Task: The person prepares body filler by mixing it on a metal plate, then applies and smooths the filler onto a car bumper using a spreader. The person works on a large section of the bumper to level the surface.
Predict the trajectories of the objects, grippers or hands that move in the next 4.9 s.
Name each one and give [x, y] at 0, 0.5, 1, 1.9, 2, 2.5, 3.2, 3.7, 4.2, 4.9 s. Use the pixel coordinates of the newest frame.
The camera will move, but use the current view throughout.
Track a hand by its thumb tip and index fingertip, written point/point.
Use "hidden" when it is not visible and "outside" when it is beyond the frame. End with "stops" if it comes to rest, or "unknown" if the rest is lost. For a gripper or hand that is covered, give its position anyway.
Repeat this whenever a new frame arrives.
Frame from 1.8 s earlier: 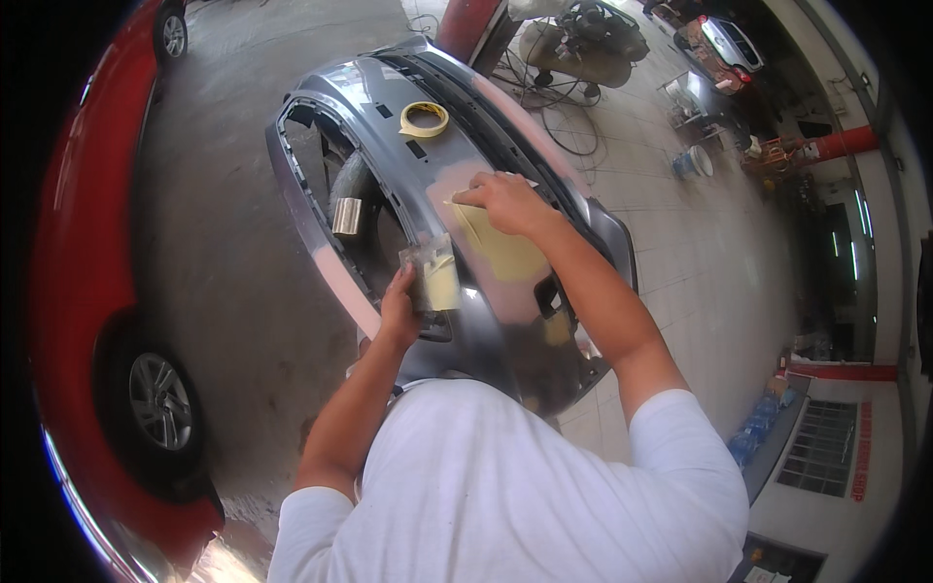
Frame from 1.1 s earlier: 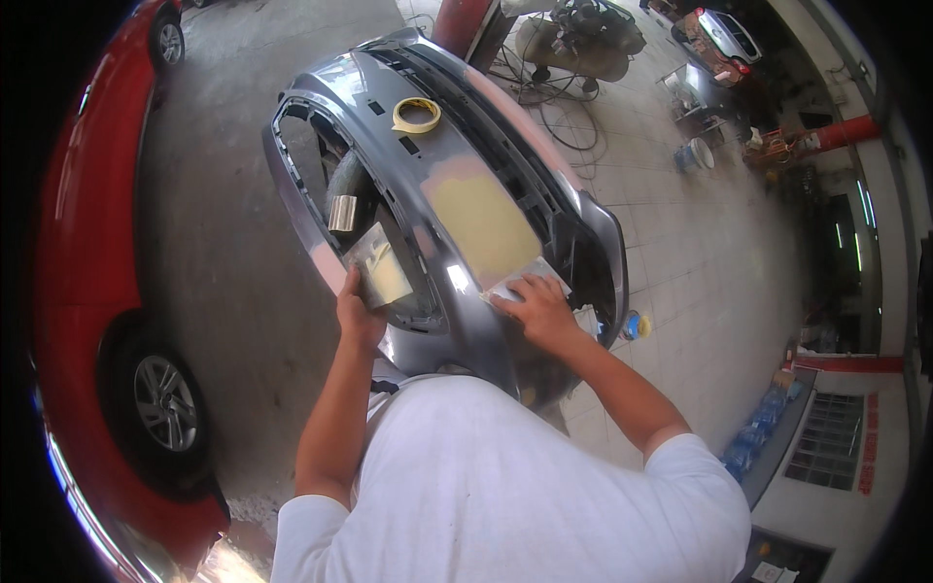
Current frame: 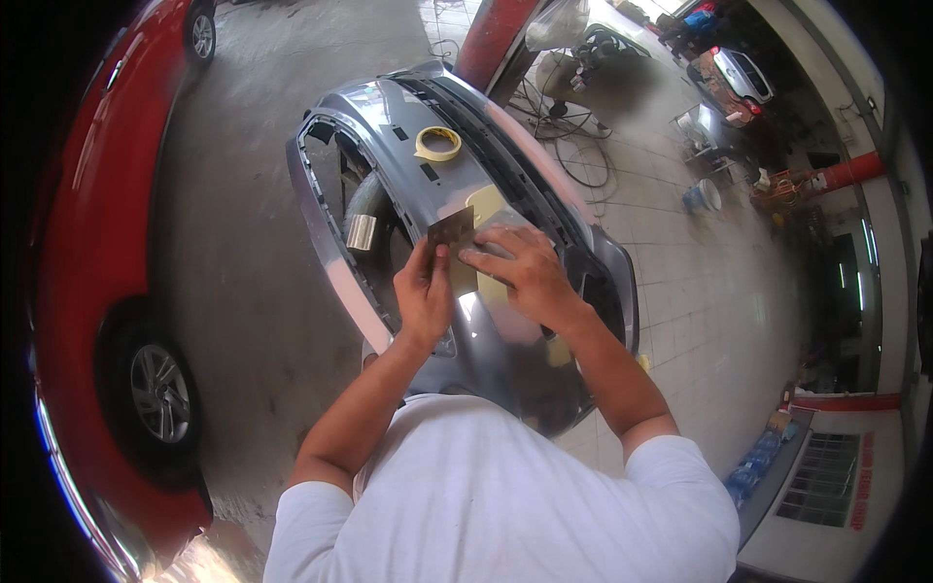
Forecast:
metal mixing plate with filler: [453, 245] [414, 262] [378, 290] [392, 317] [391, 314] [371, 317] [364, 315] [368, 318] [399, 303] [499, 280]
flat metal filler spreader: [500, 229] [515, 211] [526, 207] [540, 292] [543, 294] [550, 318] [474, 191] [498, 240] [537, 332] [539, 274]
left hand: [436, 247]/[438, 238] [390, 254]/[400, 247] [356, 286]/[366, 279] [372, 309]/[379, 300] [371, 307]/[379, 299] [347, 313]/[356, 306] [342, 313]/[349, 305] [344, 314]/[351, 306] [376, 296]/[383, 288] [481, 285]/[481, 273]
right hand: [508, 271]/[467, 260] [523, 229]/[506, 211] [540, 217]/[513, 203] [540, 313]/[519, 300] [543, 316]/[522, 303] [543, 343]/[523, 323] [495, 202]/[463, 196] [497, 255]/[469, 250] [541, 359]/[516, 342] [540, 318]/[511, 296]

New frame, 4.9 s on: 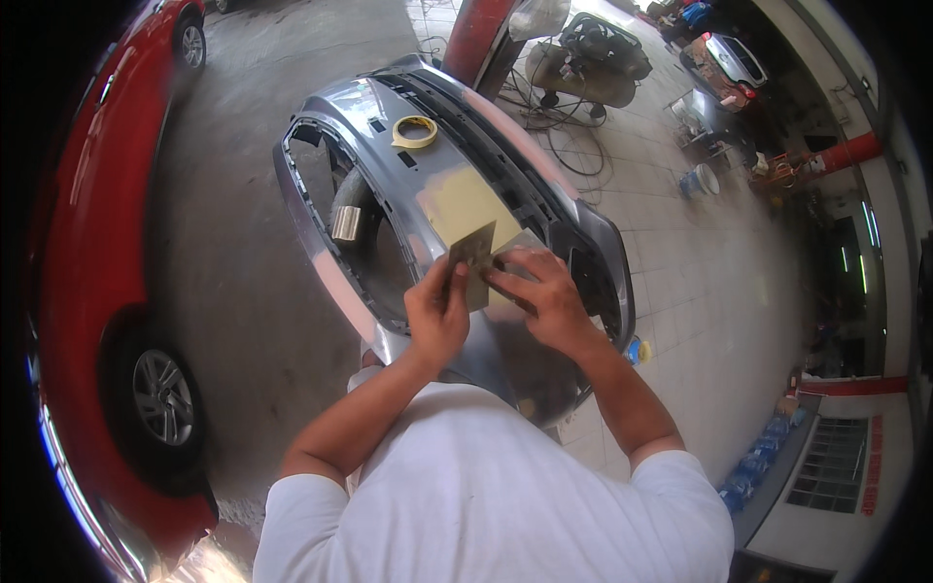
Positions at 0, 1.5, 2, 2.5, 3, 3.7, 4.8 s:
metal mixing plate with filler: [472, 259] [350, 294] [445, 272] [423, 239] [334, 290] [330, 298] [321, 303]
flat metal filler spreader: [516, 254] [517, 293] [495, 316] [503, 253] [451, 175] [474, 172] [476, 163]
left hand: [453, 265]/[454, 254] [327, 291]/[334, 280] [416, 263]/[427, 251] [404, 240]/[411, 232] [312, 287]/[319, 279] [309, 295]/[317, 289] [297, 304]/[305, 295]
right hand: [520, 299]/[487, 277] [515, 322]/[491, 311] [494, 335]/[482, 314] [519, 275]/[485, 261] [463, 184]/[446, 179] [480, 185]/[467, 176] [494, 173]/[463, 166]

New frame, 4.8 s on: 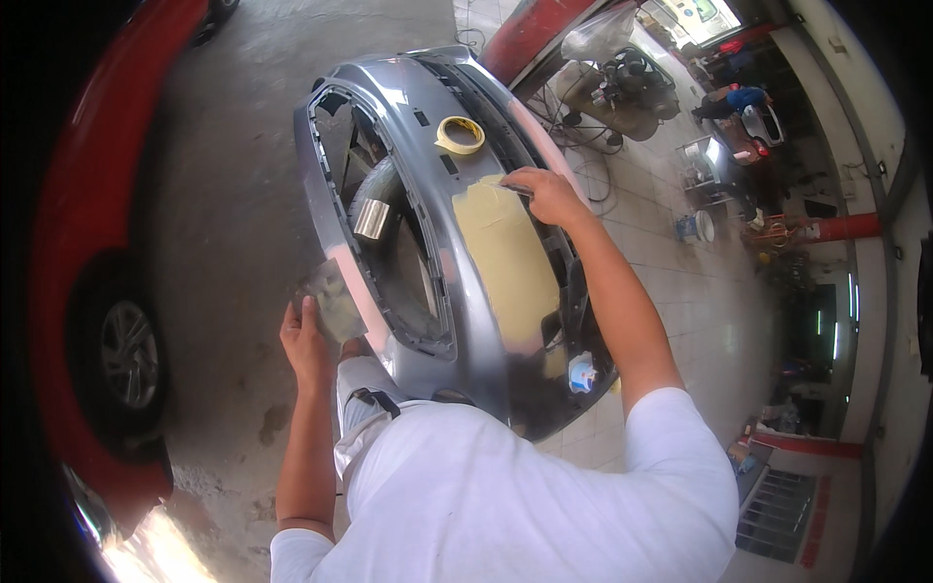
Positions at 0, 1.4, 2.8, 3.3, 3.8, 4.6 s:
metal mixing plate with filler: [331, 302] [326, 319] hidden hidden hidden [537, 331]
flat metal filler spreader: [518, 185] [491, 211] [484, 196] [469, 211] [513, 300] [565, 367]
right hand: [533, 199]/[503, 184] [492, 232]/[466, 219] [500, 206]/[461, 198] [486, 218]/[452, 210] [504, 323]/[484, 310] [546, 382]/[561, 377]

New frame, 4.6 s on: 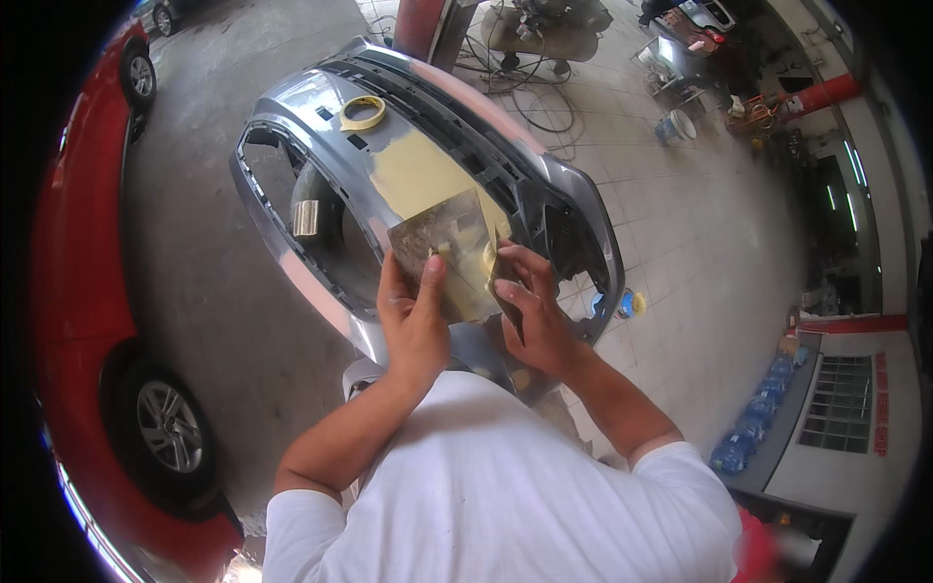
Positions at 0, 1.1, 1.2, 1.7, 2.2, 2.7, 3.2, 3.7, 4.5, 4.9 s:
metal mixing plate with filler: [449, 255] [297, 301] [298, 297] [286, 329] [301, 322] [320, 316] [330, 316] [285, 331] [292, 333] [296, 333]
flat metal filler spreader: [500, 284] [485, 160] [450, 149] [382, 155] [415, 172] [461, 218] [505, 256] [385, 157] stops
left hand: [427, 258]/[420, 234] [284, 302]/[280, 291] [284, 301]/[281, 291] [273, 333]/[268, 326] [291, 325]/[287, 314] [310, 320]/[306, 307] [319, 321]/[313, 307] [275, 335]/[270, 323] [278, 337]/[274, 328] [283, 338]/[278, 328]
right hand: [495, 309]/[486, 295] [498, 168]/[474, 158] [467, 156]/[437, 149] [406, 150]/[374, 159] [415, 191]/[394, 184] [466, 241]/[438, 229] [507, 268]/[478, 257] [397, 160]/[374, 164] [414, 154]/[373, 165] [417, 155]/[373, 167]

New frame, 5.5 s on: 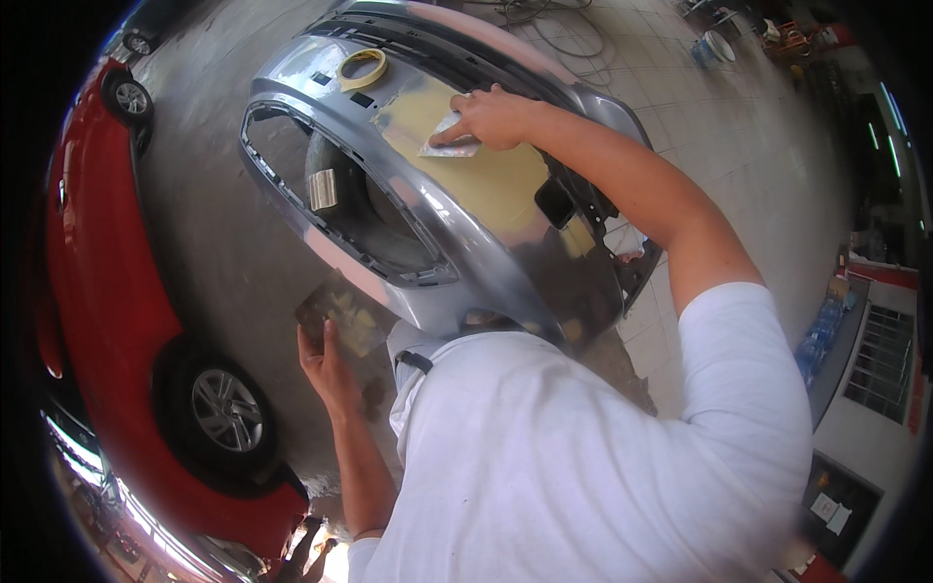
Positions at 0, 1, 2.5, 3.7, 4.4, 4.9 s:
metal mixing plate with filler: [341, 313] [372, 304] [347, 265] [325, 317] [353, 307] [373, 305]
flat metal filler spreader: [450, 138] [550, 223] [469, 127] [406, 107] [495, 155] [552, 209]
left hand: [329, 321]/[318, 305] [355, 309]/[350, 291] [330, 273]/[324, 259] [307, 324]/[303, 315] [337, 313]/[331, 299] [358, 308]/[353, 291]
right hand: [486, 130]/[435, 145] [554, 240]/[527, 232] [494, 124]/[458, 126] [440, 91]/[394, 113] [512, 164]/[476, 165] [558, 229]/[529, 219]

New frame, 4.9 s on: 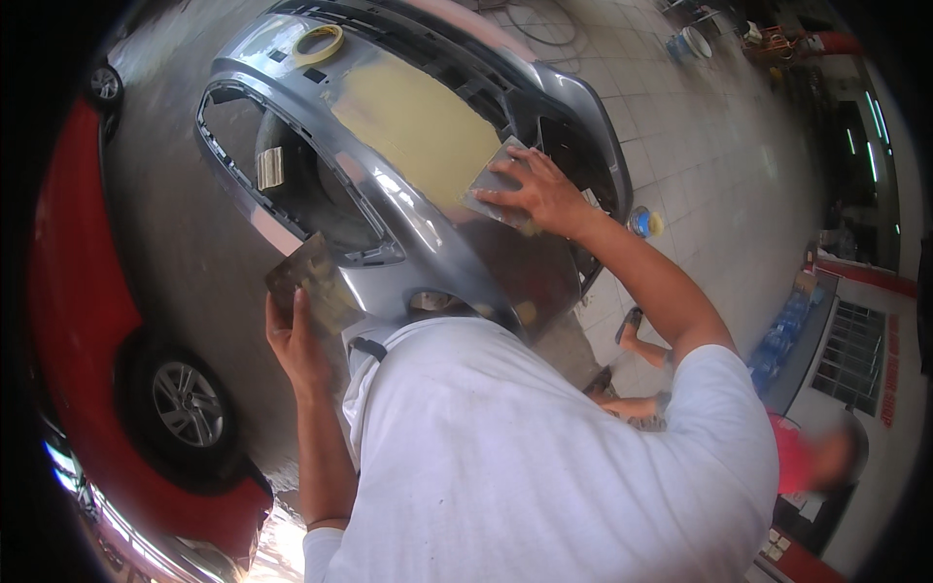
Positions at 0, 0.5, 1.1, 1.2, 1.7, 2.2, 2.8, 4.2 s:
metal mixing plate with filler: [313, 287] [361, 234] [286, 295] [282, 300] [304, 288] [343, 289] [360, 227] [248, 165]
flat metal filler spreader: [504, 187] [451, 220] [340, 81] [338, 90] [430, 147] [509, 234] [537, 211] [494, 166]
left hand: [297, 290]/[294, 272] [328, 247]/[323, 215] [264, 309]/[258, 282] [263, 314]/[257, 287] [282, 301]/[277, 271] [317, 298]/[311, 264] [323, 243]/[320, 196] [222, 163]/[230, 149]
right hand: [511, 207]/[480, 196] [455, 254]/[425, 232] [372, 71]/[325, 87] [370, 78]/[327, 96] [438, 159]/[404, 167] [509, 256]/[483, 245] [525, 243]/[536, 209] [487, 186]/[496, 152]

